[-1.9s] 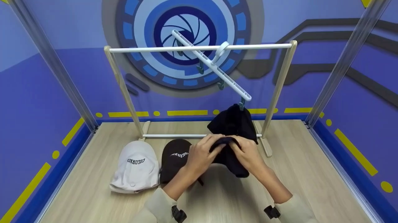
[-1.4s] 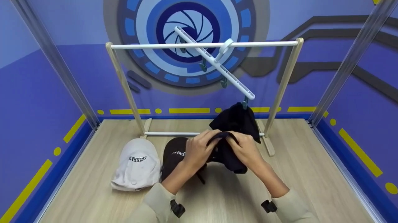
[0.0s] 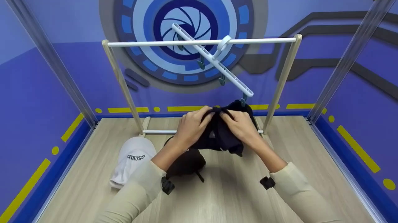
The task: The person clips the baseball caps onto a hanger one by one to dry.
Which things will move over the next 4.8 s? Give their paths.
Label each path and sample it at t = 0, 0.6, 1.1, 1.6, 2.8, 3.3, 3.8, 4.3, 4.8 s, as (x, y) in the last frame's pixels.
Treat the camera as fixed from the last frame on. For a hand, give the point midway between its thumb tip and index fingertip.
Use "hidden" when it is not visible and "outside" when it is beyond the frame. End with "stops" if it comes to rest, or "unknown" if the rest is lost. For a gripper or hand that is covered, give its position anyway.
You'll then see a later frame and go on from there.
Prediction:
navy baseball cap: (216, 130) (215, 123) (214, 122) (212, 121) (213, 124) (216, 124) (217, 124) (218, 121) (221, 118)
light blue clip hanger: (213, 61) (213, 61) (213, 61) (213, 61) (219, 70) (213, 70) (211, 70) (217, 68) (214, 72)
left hand: (216, 114) (213, 104) (210, 103) (207, 103) (211, 106) (214, 105) (215, 105) (213, 104) (216, 98)
right hand: (224, 119) (222, 106) (228, 95) (227, 85) (240, 75) (234, 80) (228, 80) (230, 80) (227, 81)

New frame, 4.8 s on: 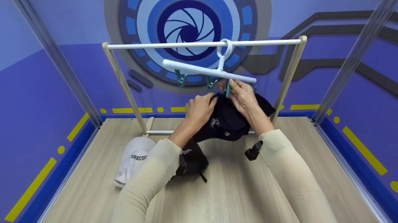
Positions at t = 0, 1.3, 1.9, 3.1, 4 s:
navy baseball cap: (224, 119) (226, 115) (225, 116) (216, 109) (216, 109)
left hand: (219, 99) (223, 96) (220, 101) (205, 132) (196, 156)
right hand: (230, 82) (231, 85) (229, 90) (218, 139) (212, 154)

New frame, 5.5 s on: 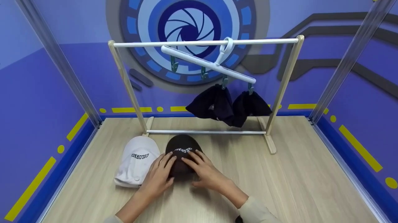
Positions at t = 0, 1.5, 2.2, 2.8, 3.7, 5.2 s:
dark brown baseball cap: (183, 155) (184, 155) (183, 154) (183, 154) (184, 154) (195, 147)
left hand: (177, 169) (177, 169) (178, 170) (178, 168) (177, 159) (192, 139)
right hand: (190, 173) (190, 170) (190, 169) (191, 165) (192, 154) (201, 135)

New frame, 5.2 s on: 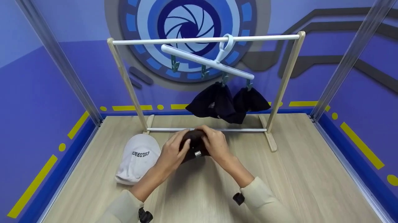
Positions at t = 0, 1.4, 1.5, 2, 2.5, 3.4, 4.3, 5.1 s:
dark brown baseball cap: (195, 145) (201, 134) (201, 132) (200, 126) (198, 119) (197, 111) stops
left hand: (192, 136) (199, 119) (200, 117) (198, 107) (196, 98) (196, 87) (197, 87) (194, 89)
right hand: (201, 133) (210, 118) (210, 116) (208, 106) (206, 96) (210, 76) (205, 70) (202, 72)

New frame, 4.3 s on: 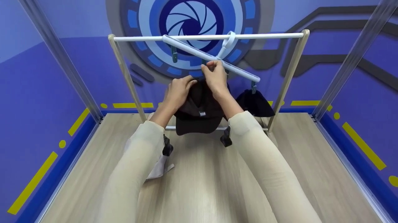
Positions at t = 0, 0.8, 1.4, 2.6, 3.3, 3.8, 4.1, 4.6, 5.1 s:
dark brown baseball cap: (199, 108) (197, 110) (197, 110) (205, 108) (204, 107) (201, 103) (200, 101) (207, 101) (207, 101)
left hand: (198, 85) (195, 86) (193, 89) (203, 85) (201, 87) (194, 90) (192, 97) (189, 110) (185, 128)
right hand: (207, 68) (204, 70) (209, 69) (210, 71) (212, 79) (211, 92) (212, 100) (208, 111) (204, 126)

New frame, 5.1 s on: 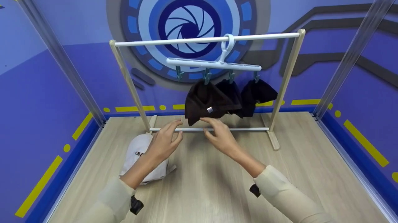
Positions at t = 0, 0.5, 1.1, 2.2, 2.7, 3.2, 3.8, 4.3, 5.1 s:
white baseball cap: (142, 157) (142, 157) (142, 157) (142, 157) (145, 157) (146, 157) (144, 156) (147, 156) (149, 162)
left hand: (185, 129) (180, 141) (174, 152) (159, 163) (154, 171) (146, 174) (142, 174) (147, 170) (148, 157)
right hand: (204, 126) (200, 135) (194, 145) (172, 164) (166, 173) (162, 177) (156, 176) (156, 168) (157, 156)

